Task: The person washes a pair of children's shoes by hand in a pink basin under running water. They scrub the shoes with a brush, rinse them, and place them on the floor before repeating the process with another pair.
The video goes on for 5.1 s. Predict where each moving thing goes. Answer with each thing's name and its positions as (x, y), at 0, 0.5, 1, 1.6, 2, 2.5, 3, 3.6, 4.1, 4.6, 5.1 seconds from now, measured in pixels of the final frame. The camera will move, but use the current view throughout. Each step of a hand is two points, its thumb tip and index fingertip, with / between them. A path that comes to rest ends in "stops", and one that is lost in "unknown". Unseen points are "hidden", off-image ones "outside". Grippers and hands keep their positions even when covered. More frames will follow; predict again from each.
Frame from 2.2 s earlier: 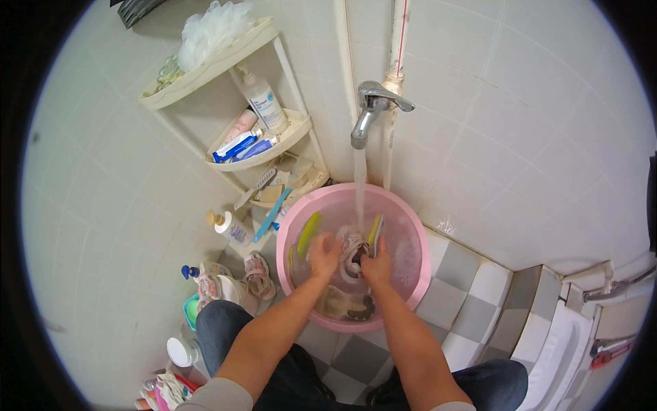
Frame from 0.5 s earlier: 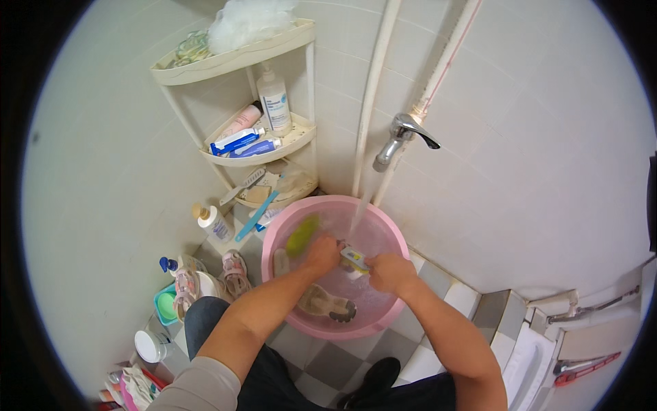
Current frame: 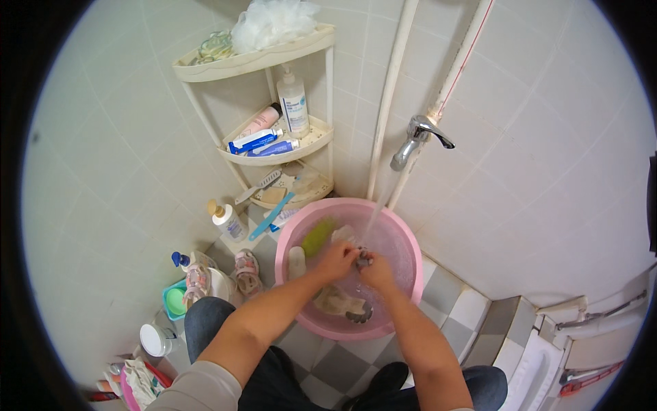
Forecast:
pink and white child's sneaker: (351, 248) (337, 249) (341, 250) (337, 242) (338, 225) (329, 208) (244, 207) (205, 280) (220, 280) (219, 281) (215, 284)
pink and white child's sneaker: (343, 305) (343, 305) (343, 305) (343, 305) (343, 305) (343, 305) (340, 296) (336, 285) (351, 273) (343, 275) (349, 266)
shoe brush with yellow bristles: (364, 264) (356, 265) (357, 275) (354, 256) (357, 258) (338, 283) hidden hidden hidden hidden hidden
left hand: (357, 252)/(351, 254) (323, 232)/(348, 241) (327, 235)/(340, 244) (320, 231)/(328, 237) (331, 212)/(331, 210) (340, 223)/(332, 193) (246, 196)/(240, 186) (208, 258)/(218, 257) (230, 270)/(220, 248) (220, 274)/(229, 254) (207, 292)/(226, 264)
right hand: (364, 267)/(362, 261) (368, 274)/(362, 276) (373, 285)/(367, 275) (359, 272)/(361, 257) (376, 271)/(369, 259) (354, 317)/(354, 286) (349, 292)/(357, 290) (357, 278)/(368, 285) (361, 273)/(372, 272) (362, 262)/(359, 274) (370, 261)/(357, 270)

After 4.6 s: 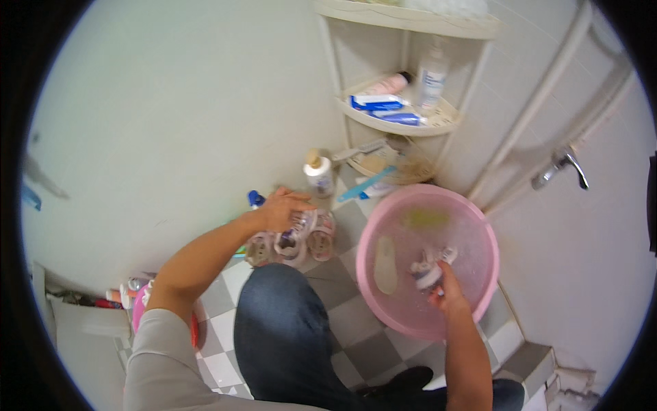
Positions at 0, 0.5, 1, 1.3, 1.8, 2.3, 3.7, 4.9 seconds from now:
pink and white child's sneaker: (433, 269) (442, 263) (456, 252) (461, 254) (460, 263) (440, 247) (437, 242) (441, 237)
shoe brush with yellow bristles: hidden hidden hidden hidden hidden (457, 278) (444, 258) (450, 269)
left hand: (295, 226)/(311, 209) (274, 240)/(304, 218) (280, 244)/(306, 224) (434, 234)/(435, 230) (440, 247)/(439, 245) (431, 234)/(426, 231) (422, 229)/(438, 240) (431, 222)/(433, 232)
right hand: (441, 260)/(431, 270) (448, 261)/(433, 266) (457, 252)/(441, 250) (461, 252)/(444, 251) (456, 256)/(440, 258) (468, 277)/(471, 277) (448, 270)/(453, 267) (467, 274)/(465, 268)

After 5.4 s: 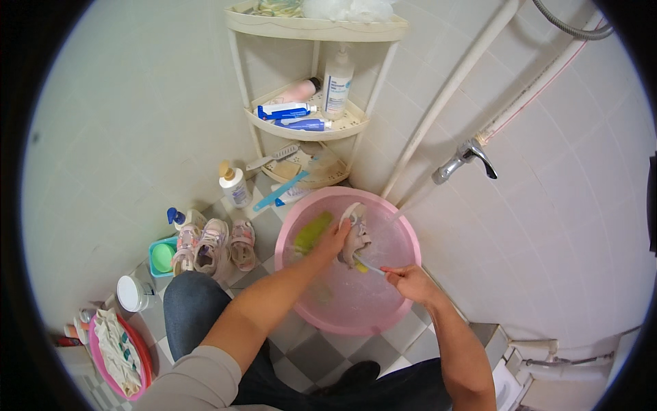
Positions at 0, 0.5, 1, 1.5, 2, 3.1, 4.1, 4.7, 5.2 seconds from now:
pink and white child's sneaker: (354, 234) (355, 238) (351, 238) (356, 237) (367, 248) (357, 273) (382, 261) (399, 265) (402, 271)
shoe brush with yellow bristles: (370, 267) (369, 256) (366, 262) (370, 258) (381, 246) (393, 254) (422, 250) (440, 262) (443, 263)
green insole: (313, 231) (313, 231) (313, 231) (313, 231) (313, 231) (313, 231) (349, 241) (388, 267) (388, 269)
off-white insole: (319, 289) (319, 289) (319, 289) (319, 289) (319, 289) (319, 289) hidden (386, 263) hidden
left hand: (346, 218)/(350, 222) (347, 226)/(359, 238) (341, 226)/(351, 233) (360, 238)/(351, 233) (360, 235)/(364, 241) (355, 263)/(368, 271) (316, 236)/(325, 222) (361, 220)/(361, 227) (353, 219)/(353, 226)
right hand: (389, 273)/(384, 267) (379, 269)/(373, 264) (376, 273)/(371, 264) (381, 282)/(382, 266) (382, 267)/(383, 251) (380, 254)/(379, 266) (392, 260)/(400, 256) (410, 264)/(419, 264) (411, 266)/(421, 267)

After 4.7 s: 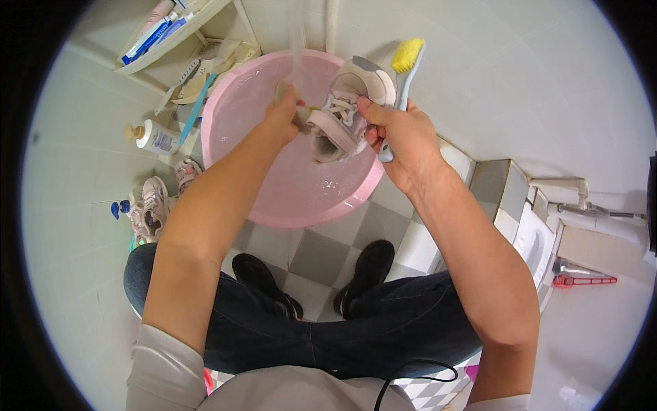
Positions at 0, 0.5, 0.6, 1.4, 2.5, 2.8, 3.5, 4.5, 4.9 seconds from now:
pink and white child's sneaker: (348, 111) (357, 117) (355, 119) (342, 119) (326, 123) (319, 119) (249, 132) (366, 235) (400, 254)
shoe brush with yellow bristles: (403, 87) (409, 88) (407, 87) (394, 85) (380, 86) (351, 73) (318, 130) (372, 92) (331, 50)
green insole: (305, 113) (292, 120) (283, 119) outside (216, 223) (213, 196) (248, 228) (423, 275) hidden
off-white insole: (291, 106) hidden hidden hidden (211, 225) (207, 192) (229, 228) (411, 297) (436, 299)
pink child's sandal: (188, 175) (188, 175) (188, 175) (188, 175) (188, 175) (197, 184) (232, 199) (346, 275) (366, 299)
large pink plastic basin: (293, 139) (293, 139) (293, 139) (293, 139) (293, 139) (293, 139) (293, 139) (293, 139) (306, 134)
left hand: (296, 87)/(301, 95) (285, 89)/(289, 98) (283, 75)/(284, 89) outside (221, 206)/(220, 189) (204, 178)/(201, 169) (243, 149)/(260, 165) (342, 267)/(361, 239) (383, 290)/(389, 267)
right hand: (362, 103)/(376, 100) (365, 106)/(381, 103) (363, 105)/(381, 103) (347, 108)/(363, 104) (344, 107)/(351, 107) (326, 125)/(338, 115) (284, 152)/(283, 126) (407, 97)/(391, 87) (358, 65)/(345, 51)

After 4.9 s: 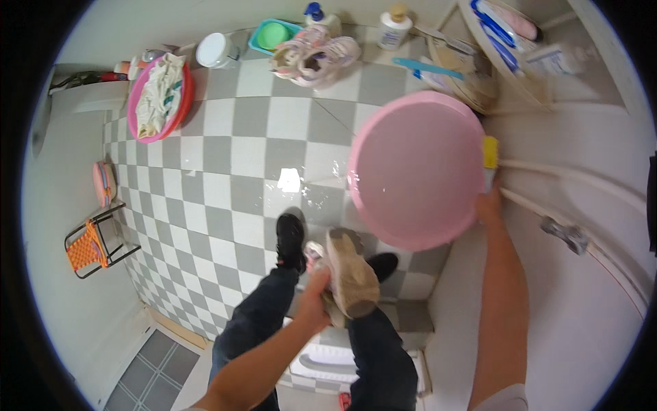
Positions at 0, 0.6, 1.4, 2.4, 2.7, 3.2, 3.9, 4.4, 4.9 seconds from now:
pink and white child's sneaker: (352, 272) (336, 267) (327, 282) (333, 280) (334, 280) (342, 287) (375, 314) stops
shoe brush with yellow bristles: (490, 167) (499, 162) (492, 153) (464, 130) (467, 121) (422, 106) (303, 129) (288, 141) (360, 146)
off-white insole: (335, 310) (323, 309) (317, 322) (330, 318) (336, 319) (337, 325) (349, 341) stops
pink child's sandal: (316, 262) (298, 266) (285, 276) (284, 277) (285, 282) (293, 284) (326, 290) (329, 288) (329, 285)
large pink plastic basin: (419, 171) (407, 168) (393, 167) (363, 166) (358, 163) (326, 164) (264, 179) (271, 176) (325, 163)
left hand: (324, 270)/(338, 266) (311, 263)/(324, 262) (307, 281)/(317, 281) (320, 280)/(329, 287) (325, 280)/(331, 291) (333, 283)/(342, 291) (369, 301)/(371, 309) (372, 305)/(373, 306) (371, 306)/(367, 309)
right hand: (482, 194)/(491, 179) (482, 189)/(486, 182) (480, 184)/(491, 171) (446, 177)/(456, 155) (445, 175)/(457, 152) (412, 155)/(416, 146) (305, 165)/(320, 176) (304, 172)/(322, 175) (376, 181)/(398, 183)

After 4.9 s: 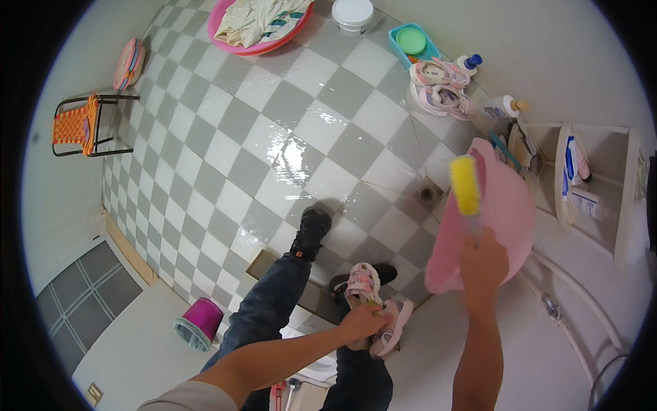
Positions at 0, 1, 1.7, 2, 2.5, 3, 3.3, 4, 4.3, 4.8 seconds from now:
pink and white child's sneaker: (391, 329) (439, 252) (453, 236) stops
shoe brush with yellow bristles: (468, 200) (488, 254) (507, 349) (559, 296) (539, 295) (480, 345) (431, 323) (434, 236) (442, 238) (441, 227)
off-white insole: (360, 340) hidden (452, 231) (452, 231) (452, 231) hidden hidden hidden hidden hidden
pink child's sandal: (362, 287) (452, 206) (448, 194) stops
large pink plastic basin: (480, 218) (464, 209) (471, 206) (471, 206) (471, 206) (471, 206) (471, 206) (467, 204) (463, 210) (467, 220)
chrome faucet lever: (551, 309) (551, 309) (551, 309) (551, 315) (545, 316) (553, 326) stops
left hand: (390, 317)/(378, 317) (441, 248)/(439, 237) (378, 231)/(386, 218) (349, 265)/(353, 256) (352, 241)/(352, 233) (367, 237)/(365, 232) (374, 242)/(373, 240) (434, 146)/(435, 120) (430, 146)/(425, 137) (494, 92)/(492, 90)
right hand: (468, 232)/(478, 241) (469, 258)/(465, 257) (501, 338)/(505, 337) (547, 306)/(551, 315) (528, 323)/(545, 309) (471, 355)/(483, 349) (418, 335)/(415, 336) (418, 252)/(413, 252) (428, 262)/(429, 258) (425, 254)/(431, 249)

